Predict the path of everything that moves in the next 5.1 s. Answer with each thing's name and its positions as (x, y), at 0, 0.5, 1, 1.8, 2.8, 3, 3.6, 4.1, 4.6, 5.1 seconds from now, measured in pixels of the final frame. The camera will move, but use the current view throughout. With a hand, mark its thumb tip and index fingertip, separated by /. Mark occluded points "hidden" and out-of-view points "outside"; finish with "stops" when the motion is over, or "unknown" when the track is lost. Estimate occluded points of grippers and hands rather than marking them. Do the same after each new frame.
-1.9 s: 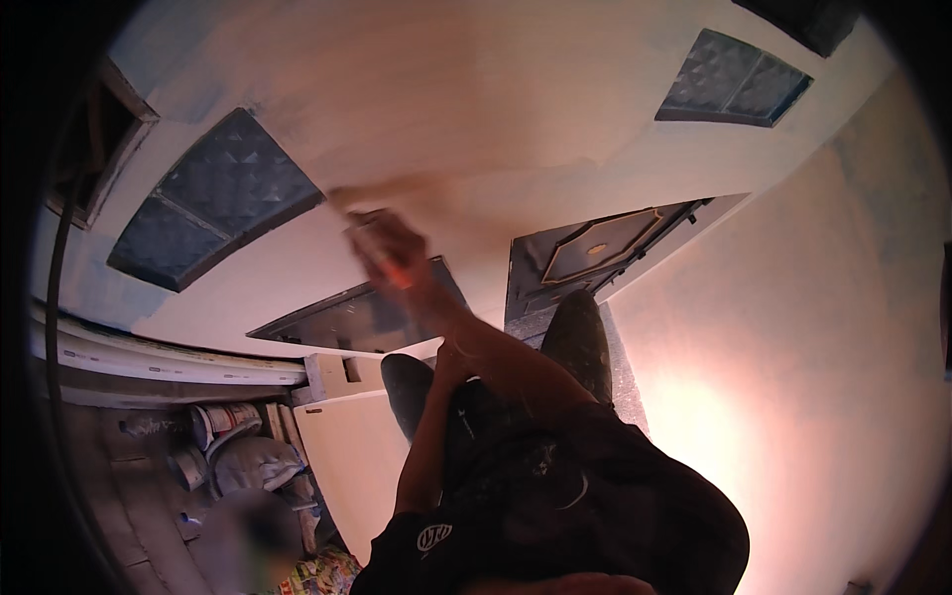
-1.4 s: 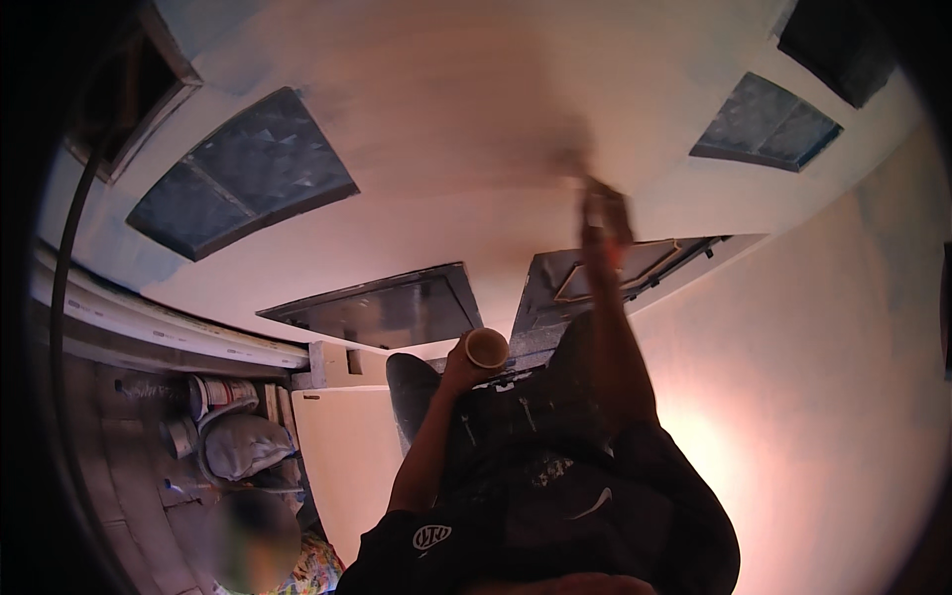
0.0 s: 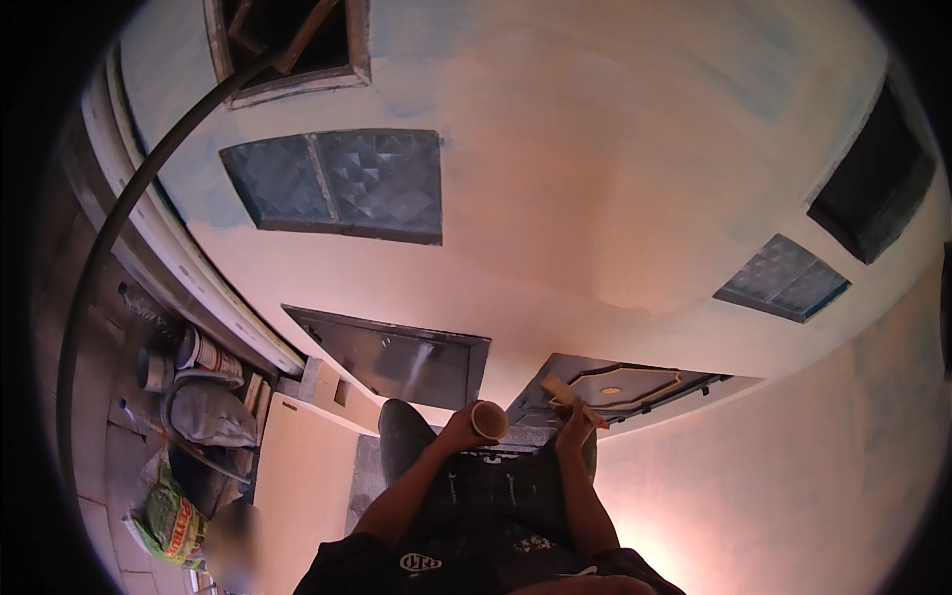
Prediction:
paintbrush with orange-tipped handle: (574, 403) (569, 298) (622, 271) (550, 245) (447, 203) (560, 225) (696, 269) (382, 204) (759, 290) (617, 261)
right hand: (577, 397)/(576, 396) (565, 293)/(562, 289) (612, 252)/(611, 257) (541, 225)/(543, 224) (435, 188)/(443, 194) (541, 203)/(547, 207) (689, 254)/(689, 256) (371, 198)/(377, 192) (750, 274)/(752, 274) (601, 239)/(606, 238)

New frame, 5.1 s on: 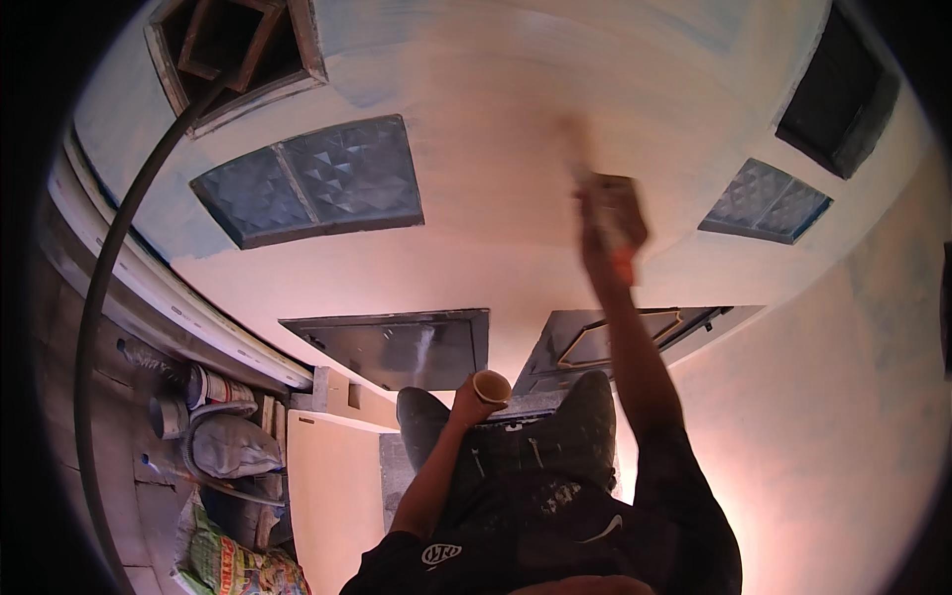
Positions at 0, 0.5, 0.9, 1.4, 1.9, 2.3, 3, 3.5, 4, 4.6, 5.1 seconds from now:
paintbrush with orange-tipped handle: (598, 205) (542, 187) (752, 240) (582, 217) (552, 363) (561, 377) (521, 398) (515, 400) (536, 384) (543, 383) (544, 385)
small paint cup: (491, 388) (486, 388) (495, 388) (493, 387) (500, 384) (501, 386) (513, 403) (513, 405) (512, 399) (508, 395) (504, 390)
left hand: (507, 406)/(488, 375) (504, 406)/(484, 376) (509, 408)/(493, 376) (509, 405)/(490, 372) (518, 404)/(498, 366) (516, 407)/(497, 364) (519, 425)/(515, 382) (518, 426)/(515, 383) (519, 423)/(515, 380) (516, 416)/(507, 374) (515, 411)/(501, 369)
right hand: (579, 187)/(584, 185) (527, 171)/(534, 168) (745, 229)/(747, 234) (564, 210)/(571, 212) (543, 360)/(549, 356) (561, 378)/(565, 372) (520, 405)/(515, 393) (514, 407)/(514, 398) (531, 390)/(532, 373) (539, 380)/(540, 379) (539, 383)/(542, 382)

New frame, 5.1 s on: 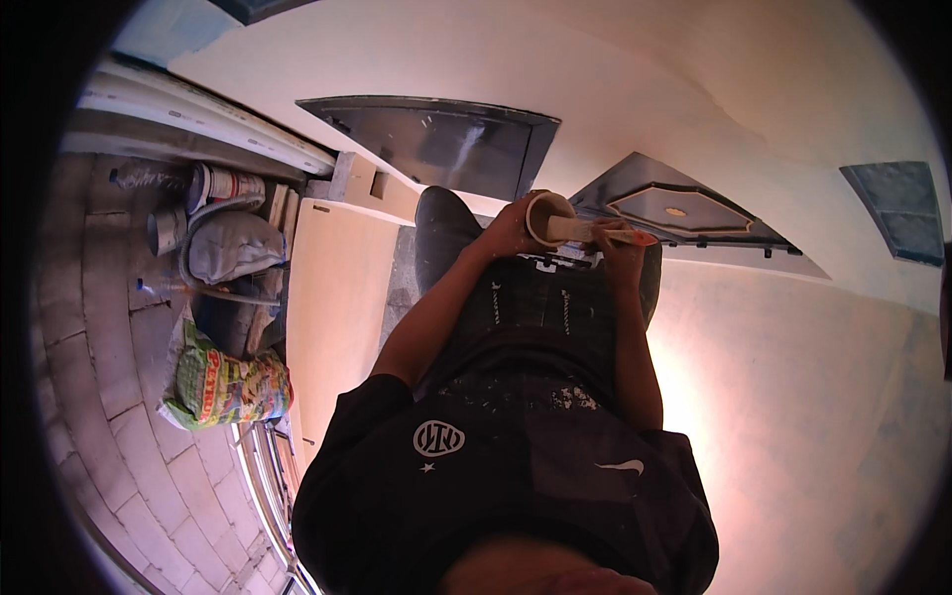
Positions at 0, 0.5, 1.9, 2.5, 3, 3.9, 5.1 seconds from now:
paintbrush with orange-tipped handle: (598, 232) (601, 234) (582, 258) (598, 241) (591, 243) (589, 239) outside
left hand: (554, 249)/(553, 196) (555, 244)/(551, 192) (556, 239)/(546, 188) (559, 241)/(550, 190) (558, 246)/(552, 192) (562, 244)/(559, 202) (558, 229)/(541, 184)
right hand: (593, 228)/(596, 227) (592, 229)/(597, 225) (573, 259)/(581, 251) (589, 238)/(598, 231) (582, 239)/(596, 239) (584, 234)/(594, 235) outside

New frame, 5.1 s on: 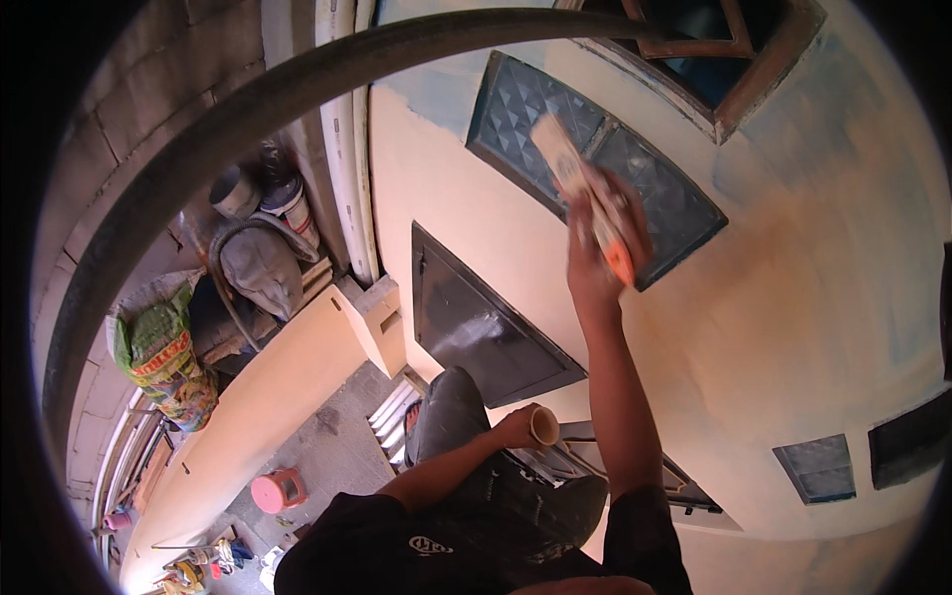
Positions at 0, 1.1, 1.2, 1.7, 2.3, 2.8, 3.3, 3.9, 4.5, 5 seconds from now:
paintbrush with orange-tipped handle: (586, 199) (665, 169) (692, 196) (544, 106) (703, 211) (766, 315) (580, 134) (793, 328) (568, 140) (635, 183)
right hand: (581, 196)/(593, 177) (651, 156)/(663, 138) (680, 185)/(691, 171) (529, 93)/(538, 71) (693, 200)/(702, 181) (765, 291)/(768, 272) (568, 133)/(578, 108) (791, 316)/(795, 303) (573, 147)/(582, 117) (625, 170)/(623, 145)

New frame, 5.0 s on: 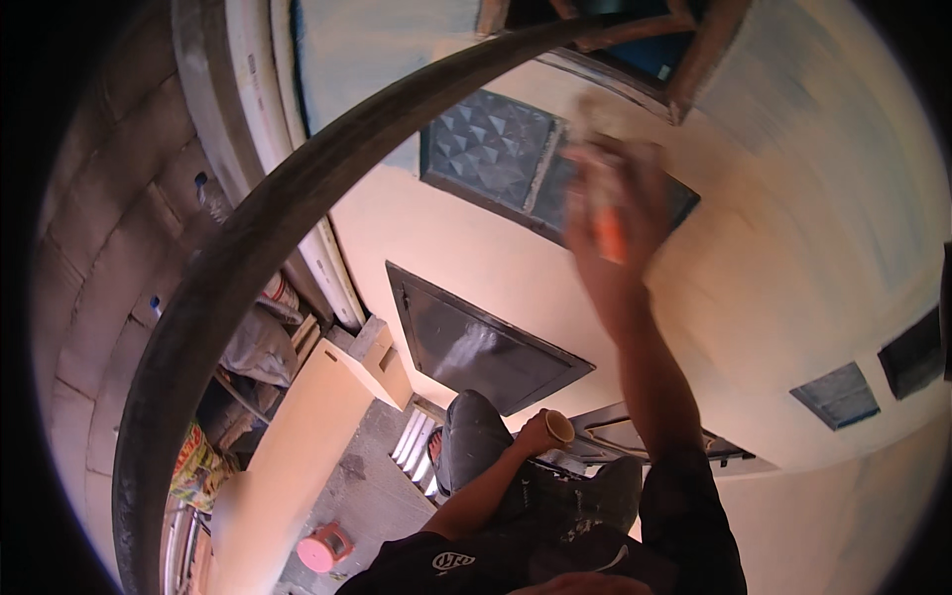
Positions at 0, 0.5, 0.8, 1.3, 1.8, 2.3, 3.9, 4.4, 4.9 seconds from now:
paintbrush with orange-tipped handle: (601, 190) (600, 179) (526, 125) (422, 67) (631, 190) (424, 88) (744, 257) (775, 244) (729, 177)
right hand: (587, 178)/(580, 155) (583, 172)/(585, 142) (459, 122)/(459, 92) (407, 100)/(407, 78) (608, 171)/(603, 155) (429, 132)/(415, 119) (735, 242)/(736, 229) (767, 229)/(773, 212) (713, 163)/(717, 151)

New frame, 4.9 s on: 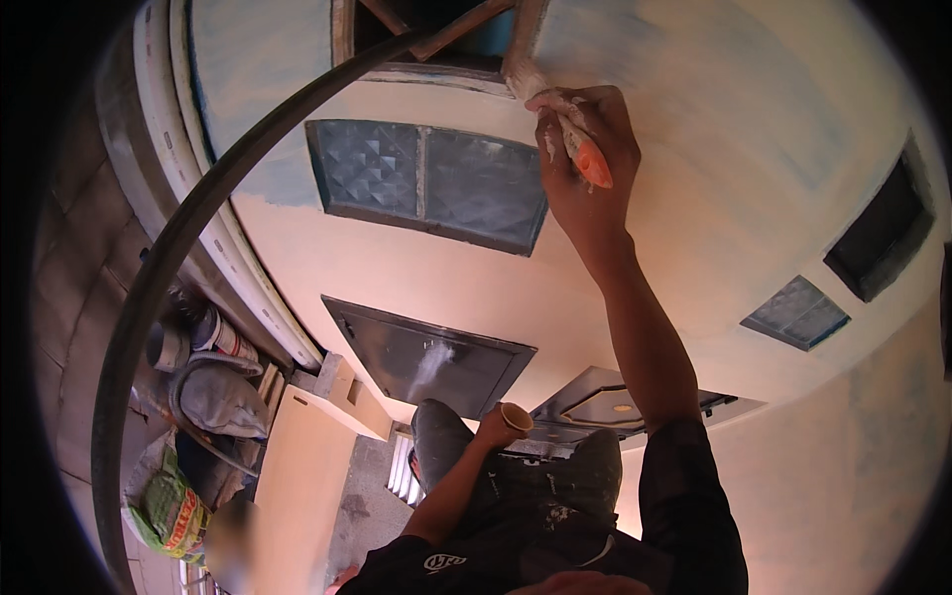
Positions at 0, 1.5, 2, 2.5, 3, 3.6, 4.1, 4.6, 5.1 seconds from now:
paintbrush with orange-tipped handle: (565, 126) (703, 188) (761, 264) (711, 215) (786, 251) (780, 207) (638, 123) (829, 235) (564, 60)
right hand: (548, 119)/(543, 106) (690, 172)/(690, 166) (758, 252)/(759, 244) (703, 206)/(703, 201) (785, 242)/(786, 233) (775, 195)/(775, 184) (633, 122)/(632, 107) (821, 223)/(821, 213) (569, 74)/(576, 55)

